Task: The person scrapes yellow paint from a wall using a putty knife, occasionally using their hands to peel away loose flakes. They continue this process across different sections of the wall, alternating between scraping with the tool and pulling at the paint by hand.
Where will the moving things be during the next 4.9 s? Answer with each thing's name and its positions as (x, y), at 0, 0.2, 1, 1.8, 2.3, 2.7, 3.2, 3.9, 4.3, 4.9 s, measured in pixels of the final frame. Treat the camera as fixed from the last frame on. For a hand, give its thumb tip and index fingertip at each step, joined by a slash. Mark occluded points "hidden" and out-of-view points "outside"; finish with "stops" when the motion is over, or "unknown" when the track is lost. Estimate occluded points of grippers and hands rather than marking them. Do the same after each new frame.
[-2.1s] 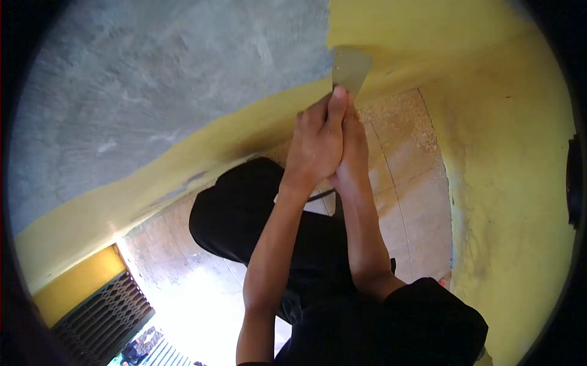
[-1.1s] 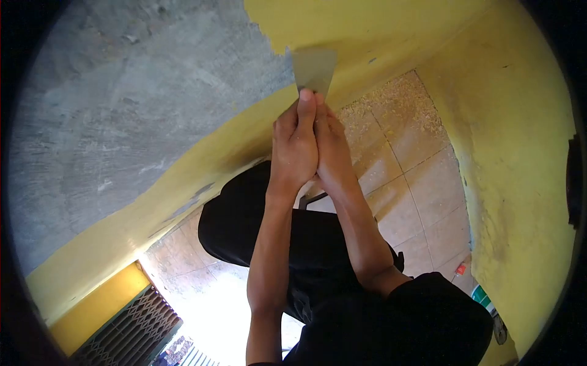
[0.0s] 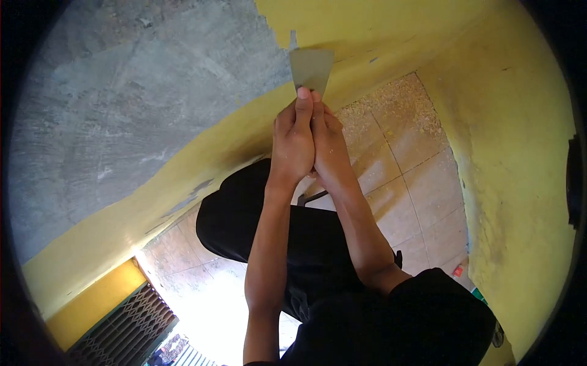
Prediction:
putty knife with wooden handle: (311, 81) (311, 77) (310, 64) (311, 70) (310, 78) (311, 80) (309, 81) (315, 69) (310, 70) (308, 75)
right hand: (316, 92)/(294, 99) (322, 92)/(295, 109) (320, 88)/(289, 107) (321, 89)/(291, 106) (319, 94)/(292, 108) (319, 98)/(292, 113) (319, 99)/(290, 113) (320, 89)/(294, 95) (320, 92)/(291, 103) (313, 95)/(288, 102)

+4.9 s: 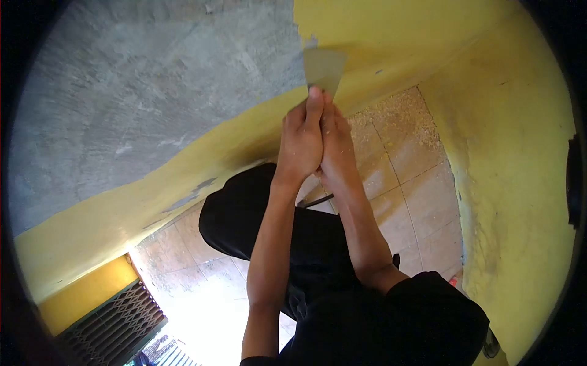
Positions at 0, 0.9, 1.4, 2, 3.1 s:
putty knife with wooden handle: (323, 80) (328, 71) (323, 76) (325, 69) (325, 60)
left hand: (314, 90)/(332, 115) (317, 78)/(336, 107) (316, 83)/(337, 113) (315, 80)/(335, 107) (315, 71)/(342, 105)
right hand: (327, 96)/(303, 102) (334, 86)/(307, 101) (333, 92)/(302, 112) (338, 83)/(305, 99) (334, 75)/(304, 93)

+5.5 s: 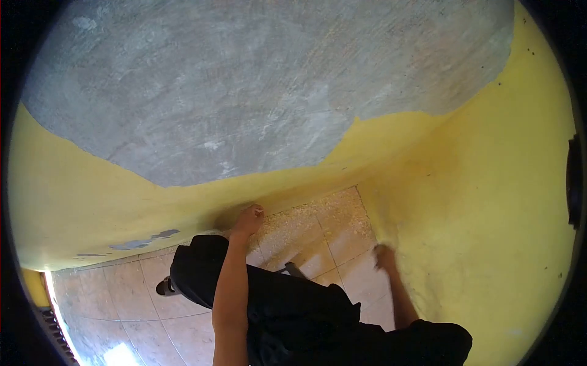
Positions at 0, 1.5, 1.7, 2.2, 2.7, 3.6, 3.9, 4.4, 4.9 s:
putty knife with wooden handle: hidden (378, 210) (368, 212) (450, 208) (430, 211) (355, 224) (367, 214) (388, 215) (363, 195)
left hand: (263, 215)/(262, 212) outside/(180, 365) outside (352, 264)/(328, 235) (396, 306)/(416, 273) (319, 225)/(315, 201) (297, 225)/(287, 209) (296, 232)/(291, 224) (323, 226)/(318, 210)
right hand: (374, 257)/(376, 253) (379, 224)/(363, 227) (365, 235)/(360, 226) (410, 227)/(456, 211) (387, 241)/(451, 220) (342, 250)/(333, 243) (347, 217)/(347, 211) (375, 222)/(373, 223) (366, 202)/(348, 216)

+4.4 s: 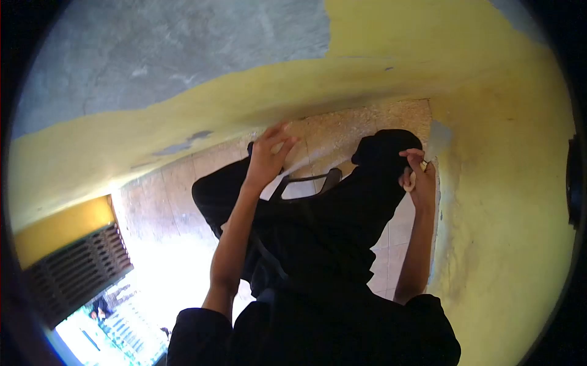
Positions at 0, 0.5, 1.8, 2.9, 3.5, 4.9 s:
putty knife with wooden handle: (433, 151) (366, 110) (326, 80) (326, 78) (325, 79) (331, 68)
left hand: (296, 143)/(294, 132) (313, 144)/(315, 120) (324, 85)/(323, 96) (324, 86)/(324, 99) (322, 85)/(323, 99) (324, 77)/(327, 93)
right hand: (413, 155)/(410, 155) (368, 122)/(339, 138) (326, 89)/(307, 102) (327, 88)/(307, 100) (331, 86)/(309, 95) (336, 80)/(310, 91)

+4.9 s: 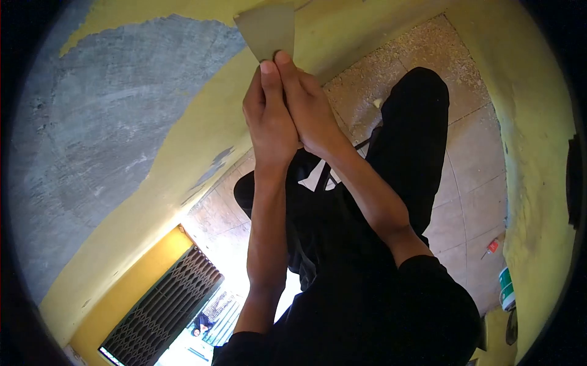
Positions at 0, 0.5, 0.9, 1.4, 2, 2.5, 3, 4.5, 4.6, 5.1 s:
putty knife with wooden handle: (271, 46) (265, 49) (266, 53) (262, 42) (257, 42) (254, 32) (251, 28) (245, 34) (245, 22) (253, 3)
left hand: (265, 66)/(292, 79) (258, 65)/(292, 79) (263, 72)/(290, 83) (254, 69)/(288, 84) (249, 61)/(286, 76) (249, 61)/(285, 69) (242, 58)/(283, 69) (232, 55)/(279, 69) (238, 56)/(281, 69) (241, 48)/(271, 41)
right hand: (284, 60)/(265, 91) (281, 60)/(261, 91) (277, 63)/(260, 96) (273, 60)/(254, 96) (265, 50)/(248, 89) (264, 57)/(247, 99) (269, 48)/(248, 87) (266, 42)/(247, 93) (265, 41)/(247, 90) (277, 28)/(254, 78)

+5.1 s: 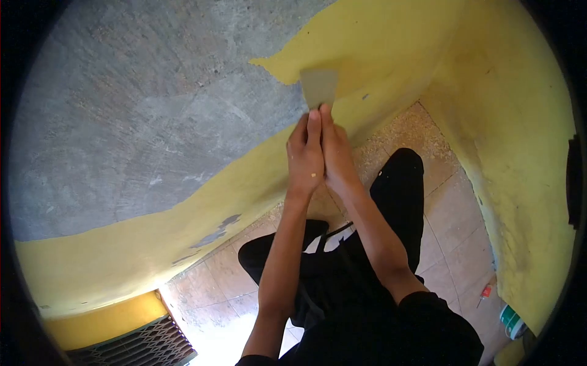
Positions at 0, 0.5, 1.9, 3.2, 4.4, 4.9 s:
putty knife with wooden handle: (319, 97) hidden hidden (281, 207) (318, 200) (337, 119)
left hand: (316, 116)/(321, 118) (322, 213)/(314, 199) (312, 220)/(312, 220) (285, 218)/(286, 216) (320, 224)/(317, 216) (304, 182)/(308, 175)
right hand: (328, 112)/(309, 136) (358, 193)/(366, 182) (325, 233)/(331, 220) (292, 224)/(294, 221) (313, 213)/(316, 211) (330, 131)/(327, 136)

